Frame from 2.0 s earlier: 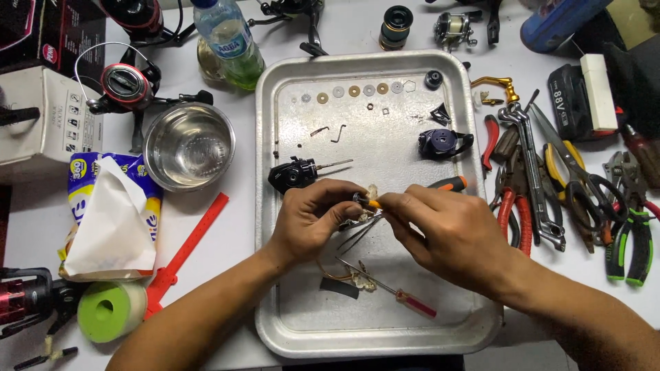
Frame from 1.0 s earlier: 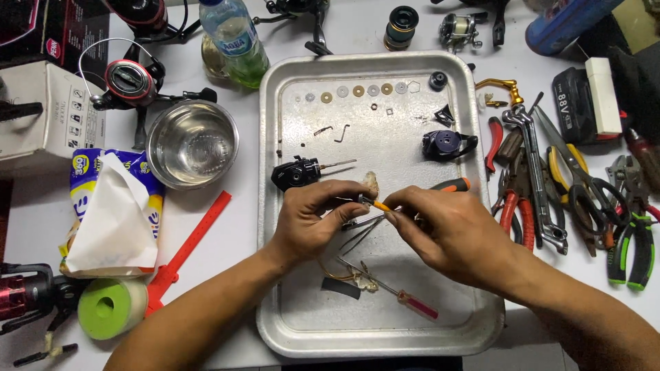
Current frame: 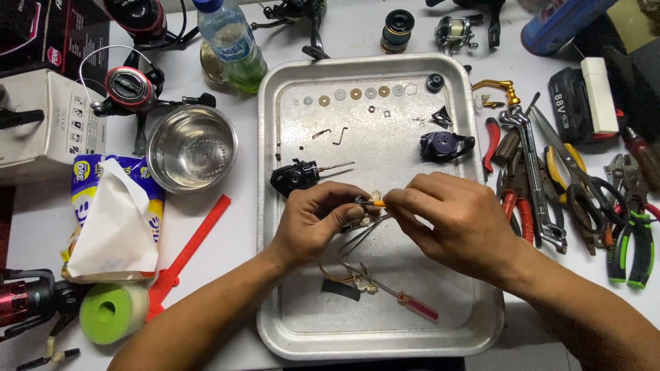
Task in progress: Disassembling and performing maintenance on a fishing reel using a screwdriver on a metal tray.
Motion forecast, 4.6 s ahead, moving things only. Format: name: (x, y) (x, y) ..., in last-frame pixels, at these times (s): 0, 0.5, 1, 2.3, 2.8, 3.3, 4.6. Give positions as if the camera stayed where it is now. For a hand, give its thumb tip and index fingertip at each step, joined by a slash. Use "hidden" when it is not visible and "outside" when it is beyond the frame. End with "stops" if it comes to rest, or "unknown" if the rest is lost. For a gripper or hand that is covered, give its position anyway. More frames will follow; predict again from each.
orange-yellow screwdriver: (379, 204) (379, 205) (380, 207) (404, 201) (390, 209) (392, 216) (382, 211)
left hand: (360, 211)/(366, 197) (363, 212)/(370, 201) (360, 210)/(367, 199) (378, 228)/(383, 196) (371, 218)/(371, 197) (373, 220)/(375, 201) (367, 213)/(371, 200)
right hand: (388, 206)/(388, 200) (391, 207)/(387, 203) (388, 213)/(387, 203) (379, 212)/(377, 221) (395, 212)/(387, 203) (396, 220)/(389, 215) (390, 210)/(381, 207)

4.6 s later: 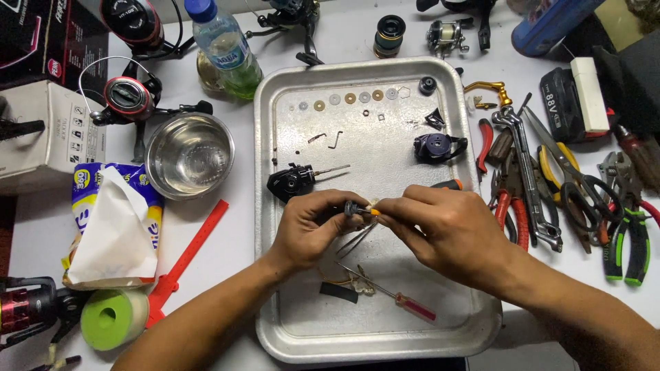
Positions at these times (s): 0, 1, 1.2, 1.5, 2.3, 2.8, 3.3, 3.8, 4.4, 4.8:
orange-yellow screwdriver: (375, 212) (379, 213) (379, 210) (380, 215) (380, 210) (380, 211) (381, 210) (382, 212) (379, 210) (388, 197)
small dark reel gear with shaft: (352, 209) (356, 212) (356, 211) (358, 214) (353, 209) (353, 212) (353, 210) (354, 212) (354, 210) (372, 237)
left hand: (361, 215)/(365, 202) (361, 213)/(366, 200) (362, 213)/(366, 198) (361, 215)/(367, 202) (364, 217)/(368, 202) (362, 216)/(364, 200) (361, 217)/(366, 201) (363, 214)/(367, 201) (361, 211)/(366, 199) (379, 235)/(386, 226)
right hand: (384, 211)/(374, 208) (383, 214)/(379, 215) (384, 210)/(379, 212) (389, 213)/(384, 220) (387, 211)/(384, 211) (385, 213)/(384, 213) (384, 210)/(387, 209) (385, 213)/(388, 212) (383, 210)/(389, 214) (397, 202)/(400, 224)

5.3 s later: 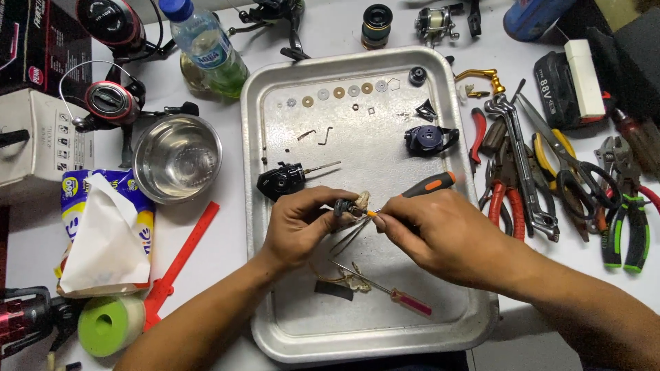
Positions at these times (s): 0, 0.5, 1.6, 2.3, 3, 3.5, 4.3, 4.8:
small dark reel gear with shaft: (342, 207) (354, 222) (349, 216) (346, 211) (343, 210) (342, 212) (340, 205) (337, 207)
left hand: (352, 213)/(354, 195) (360, 223)/(366, 211) (353, 217)/(357, 201) (352, 213)/(353, 194) (353, 215)/(353, 197) (349, 214)/(350, 196) (352, 213)/(355, 198) (349, 213)/(350, 195)
right hand: (383, 216)/(385, 229) (379, 221)/(391, 242) (378, 213)/(387, 237) (376, 213)/(376, 229) (373, 213)/(373, 221) (370, 212)/(370, 222) (371, 207)/(375, 209) (371, 214)/(375, 216)

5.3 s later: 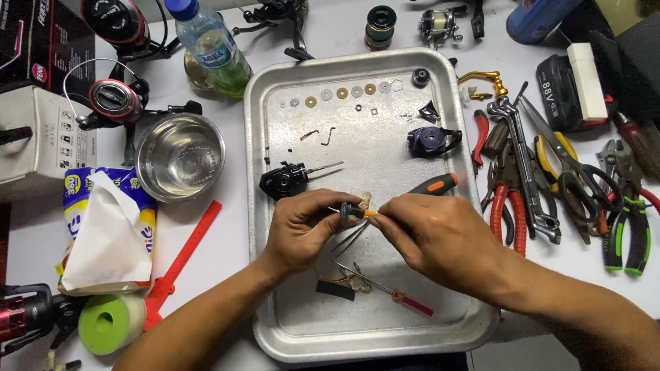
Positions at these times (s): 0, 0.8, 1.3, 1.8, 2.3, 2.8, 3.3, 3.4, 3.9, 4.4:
right hand: (374, 216)/(378, 222) (372, 213)/(377, 220) (377, 213)/(382, 214) (377, 215)/(382, 216) (379, 218)/(386, 219) (381, 220)/(388, 234) (376, 213)/(382, 215) (379, 209)/(384, 209) (379, 210)/(374, 202) (390, 223)/(386, 220)

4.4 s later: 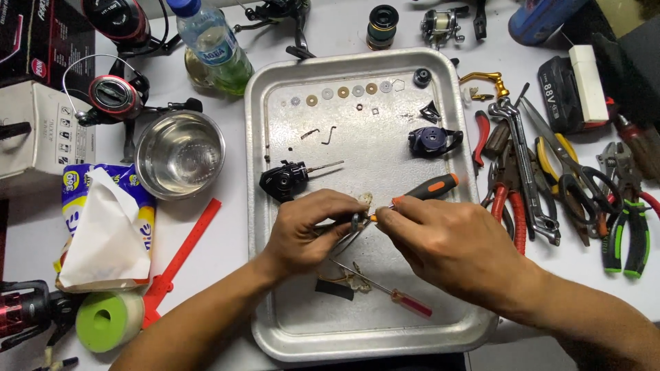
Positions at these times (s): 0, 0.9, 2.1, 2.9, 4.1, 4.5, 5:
small dark reel gear with shaft: (357, 222) (356, 218) (350, 211) (357, 223) (351, 217) (358, 231) (349, 211)
right hand: (391, 223)/(388, 221) (382, 228)/(385, 224) (379, 217)/(383, 210) (378, 229)/(380, 231) (373, 216)/(384, 208) (379, 233)/(396, 249) (380, 199)/(392, 206)

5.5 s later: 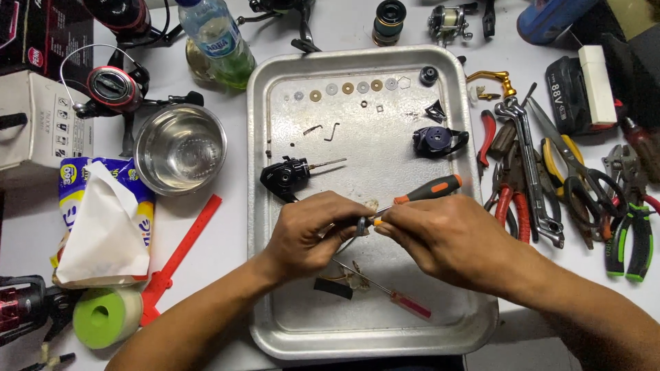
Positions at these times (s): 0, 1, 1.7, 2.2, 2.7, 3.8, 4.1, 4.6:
orange-yellow screwdriver: (377, 222) (376, 216) (376, 222) (374, 221) hidden (418, 210) (456, 211) (403, 192)
small dark reel gear with shaft: (362, 226) (360, 219) (362, 227) (361, 225) (355, 215) (355, 251) (359, 340) hidden
crumpled soiled tissue scrap: (371, 205) (371, 205) (371, 205) (371, 205) (371, 205) (389, 246) (409, 248) (364, 210)
left hand: (365, 229)/(371, 215) (359, 221)/(367, 208) (364, 225)/(374, 214) (362, 223)/(371, 211) (360, 214)/(367, 197) (354, 270)/(375, 246) (347, 339)/(394, 335) (371, 216)/(370, 210)
right hand: (381, 231)/(402, 236) (376, 222)/(400, 225) (378, 224)/(403, 247) (377, 223)/(403, 244) (381, 220)/(408, 255) (394, 245)/(399, 246) (426, 251)/(429, 241) (374, 216)/(381, 218)

